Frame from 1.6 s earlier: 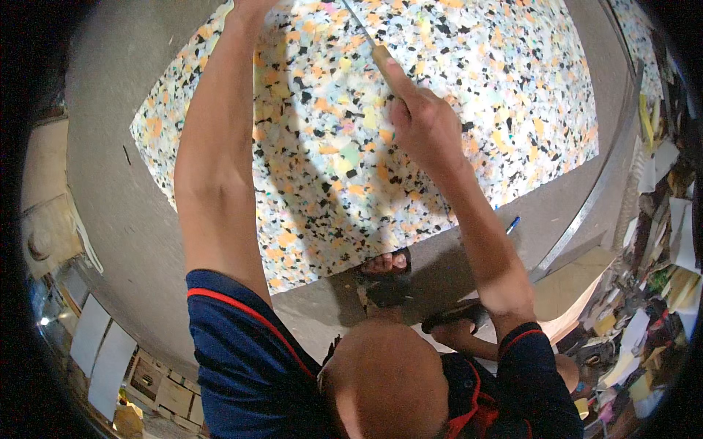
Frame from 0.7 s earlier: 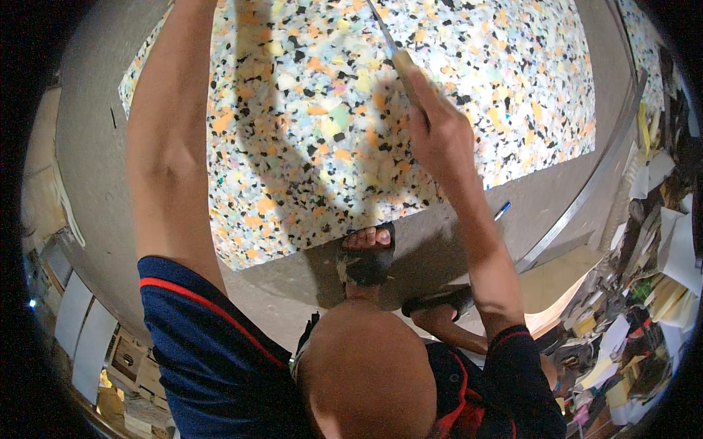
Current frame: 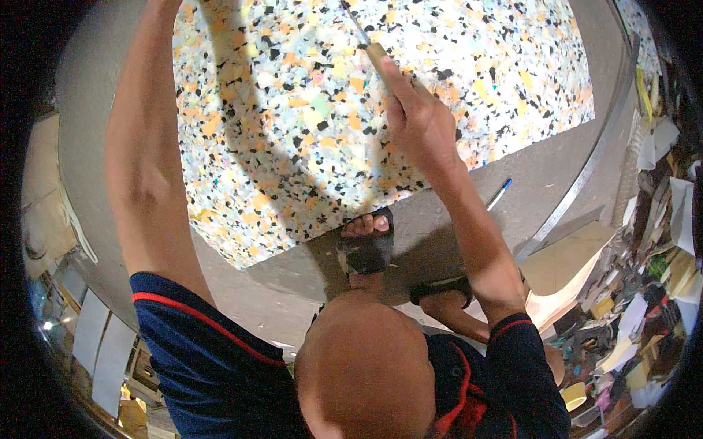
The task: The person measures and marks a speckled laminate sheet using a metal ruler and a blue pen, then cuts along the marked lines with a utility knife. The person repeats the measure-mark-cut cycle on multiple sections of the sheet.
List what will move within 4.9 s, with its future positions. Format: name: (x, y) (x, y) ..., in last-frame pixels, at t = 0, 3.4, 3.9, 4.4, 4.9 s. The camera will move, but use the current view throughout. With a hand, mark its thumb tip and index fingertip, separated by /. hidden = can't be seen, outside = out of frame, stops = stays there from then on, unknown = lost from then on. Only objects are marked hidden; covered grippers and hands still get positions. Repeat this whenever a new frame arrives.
small speckled foam piece: (264, 104) hidden hidden hidden (277, 79)
long knife with wooden handle: (371, 46) (463, 196) (461, 189) (466, 195) (480, 234)
right hand: (399, 100)/(389, 60) (462, 234)/(464, 210) (461, 227)/(463, 203) (460, 235)/(464, 212) (485, 262)/(488, 246)

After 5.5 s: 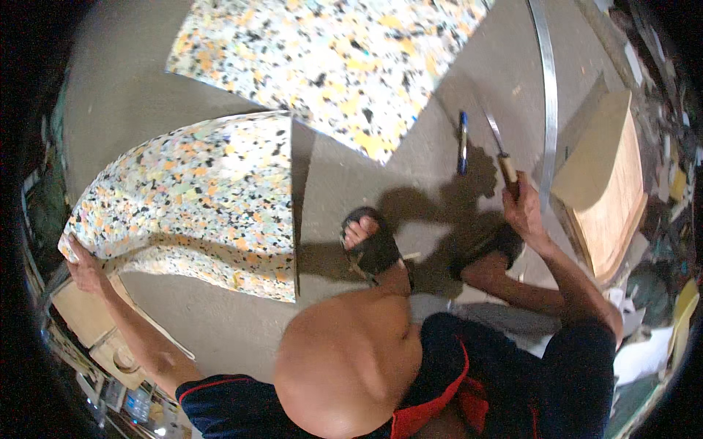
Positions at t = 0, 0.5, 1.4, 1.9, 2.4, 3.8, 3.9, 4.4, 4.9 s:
large speckled foam sheet: (335, 44) (335, 44) (321, 17) (351, 37) (346, 40) stops
small speckled foam piece: (192, 203) (211, 260) (161, 176) stops
long knife with wooden handle: (502, 154) (457, 152) stops
long metal ruler: (548, 77) (548, 77) (551, 22) (562, 39) (410, 14) (319, 102) (319, 102) (307, 101) (287, 126)
blue marker pen: (462, 143) (462, 143) (559, 112) (579, 102) (474, 163) (453, 82) (503, 90) (521, 92) (535, 107)
left hand: (75, 236)/(72, 257) (126, 204)/(118, 212) (231, 83)/(234, 86) (326, 118)/(347, 126) (243, 101)/(220, 77) (233, 121)/(225, 132) (234, 121)/(225, 132) (234, 121)/(230, 128) (231, 137)/(227, 137)
right hand: (508, 192)/(511, 176) (469, 147)/(484, 119) (546, 111)/(563, 112) (559, 99)/(576, 112) (431, 142)/(450, 147) (445, 84)/(453, 79) (486, 89)/(496, 87) (495, 84)/(503, 88) (494, 102)/(504, 109)

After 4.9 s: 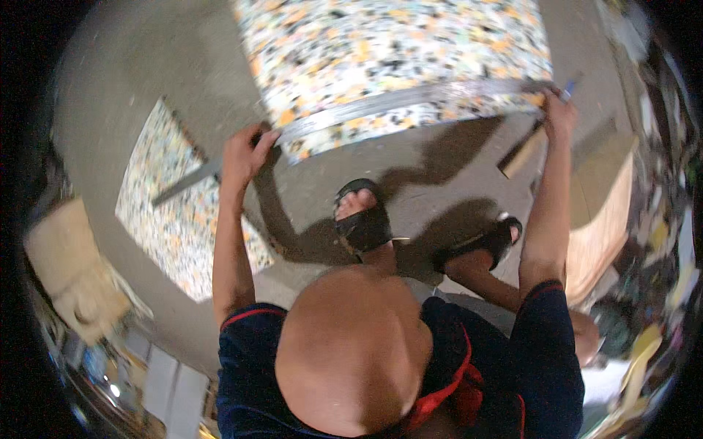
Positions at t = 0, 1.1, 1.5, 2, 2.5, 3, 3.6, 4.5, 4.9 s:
long metal ruler: (351, 112) (282, 151) (282, 151) (294, 144) (301, 154) (302, 153) (310, 124) outside outside
blue marker pen: (568, 91) (331, 140) (323, 105) (326, 105) (324, 103) (325, 106) (376, 146) (433, 69) outside
blue pen cap: hidden (321, 179) (265, 184) (244, 140) (251, 155) (251, 154) (229, 152) (175, 4) outside
left hand: (277, 130)/(264, 132) (334, 188)/(329, 195) (282, 182)/(273, 187) (264, 145)/(248, 152) (272, 158)/(254, 165) (272, 156)/(254, 165) (254, 148)/(234, 161) outside/(181, 10) outside
right hand: (544, 89)/(548, 93) (320, 138)/(322, 147) (312, 122)/(309, 118) (313, 121)/(313, 119) (310, 119)/(310, 117) (312, 122)/(312, 119) (377, 155)/(354, 134) (425, 58)/(421, 39) outside

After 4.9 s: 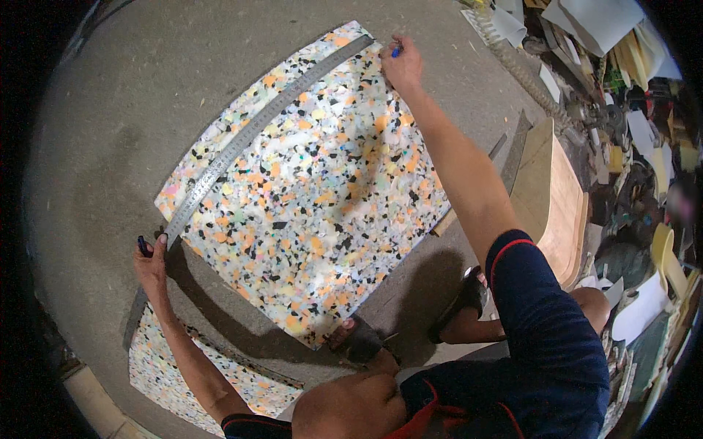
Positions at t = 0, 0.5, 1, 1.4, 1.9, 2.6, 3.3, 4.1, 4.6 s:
long metal ruler: (214, 170) (217, 166) (211, 199) (207, 211) (196, 229) (192, 234) (191, 237) (187, 240) (399, 81)
blue marker pen: (395, 50) (385, 40) (394, 50) (397, 54) (184, 199) (192, 196) (192, 196) (217, 188) (446, 105)
blue pen cap: (143, 245) (144, 239) (152, 247) (156, 248) (158, 246) (158, 246) (159, 248) (152, 263) (228, 115)
left hand: (160, 234)/(152, 250) (163, 230)/(153, 245) (173, 242)/(161, 258) (179, 245)/(164, 260) (181, 245)/(167, 260) (181, 246)/(168, 261) (181, 246)/(168, 263) (171, 255)/(161, 271) (236, 123)/(215, 120)
right hand: (384, 51)/(393, 38) (374, 44)/(382, 34) (383, 61)/(391, 47) (389, 63)/(394, 46) (181, 215)/(181, 211) (187, 214)/(189, 209) (188, 215)/(188, 210) (212, 206)/(196, 183) (415, 111)/(427, 80)

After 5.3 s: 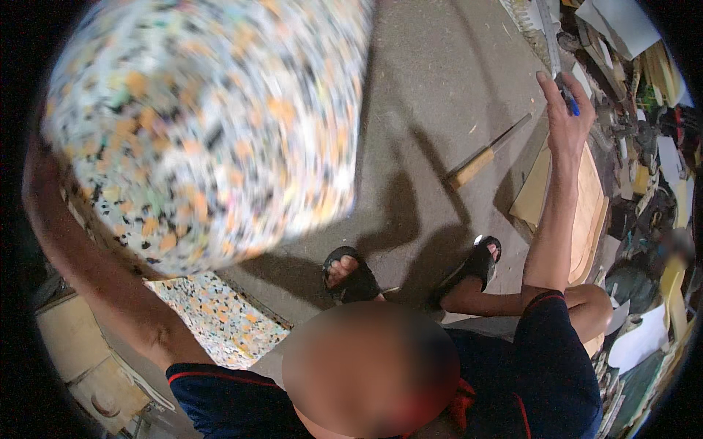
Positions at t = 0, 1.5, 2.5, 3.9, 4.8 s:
large speckled foam sheet: (209, 126) (237, 155) stops
long metal ruler: hidden (299, 104) (321, 115) (291, 101) (284, 94)
blue marker pen: (569, 99) (363, 157) (364, 149) (297, 48) (226, 28)
left hand: (75, 97)/(70, 84) (237, 59)/(218, 51) (241, 56)/(225, 42) (238, 62)/(223, 51) (243, 65)/(227, 55)
right hand: (541, 76)/(551, 80) (348, 162)/(355, 139) (350, 155)/(356, 132) (290, 53)/(291, 42) (225, 32)/(219, 25)

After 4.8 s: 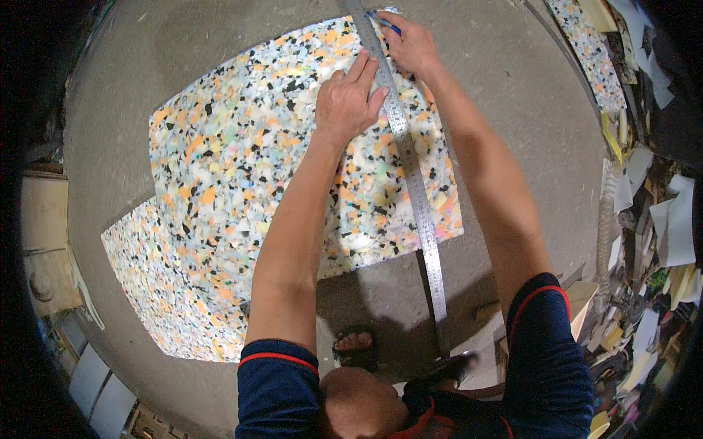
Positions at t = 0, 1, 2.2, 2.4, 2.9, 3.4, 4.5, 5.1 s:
large speckled foam sheet: (297, 165) (297, 165) (297, 165) (297, 165) (297, 165) (297, 165) (321, 179) (315, 224)
long metal ruler: (409, 159) (425, 216) (417, 185) (414, 176) (407, 157) (421, 200) (496, 223) (522, 234)
blue marker pen: (386, 23) (461, 244) (443, 128) (410, 53) (393, 21) (446, 174) (496, 247) (496, 264)
left hand: (382, 89)/(371, 60) (387, 81)/(379, 53) (383, 85)/(373, 55) (381, 84)/(370, 55) (382, 90)/(370, 61) (382, 84)/(372, 54) (357, 279)/(364, 265) (305, 246)/(379, 192)
right hand: (383, 28)/(378, 13) (457, 245)/(451, 227) (435, 124)/(435, 127) (405, 55)/(408, 57) (389, 27)/(388, 13) (437, 175)/(432, 155) (484, 243)/(494, 243) (540, 250)/(512, 250)

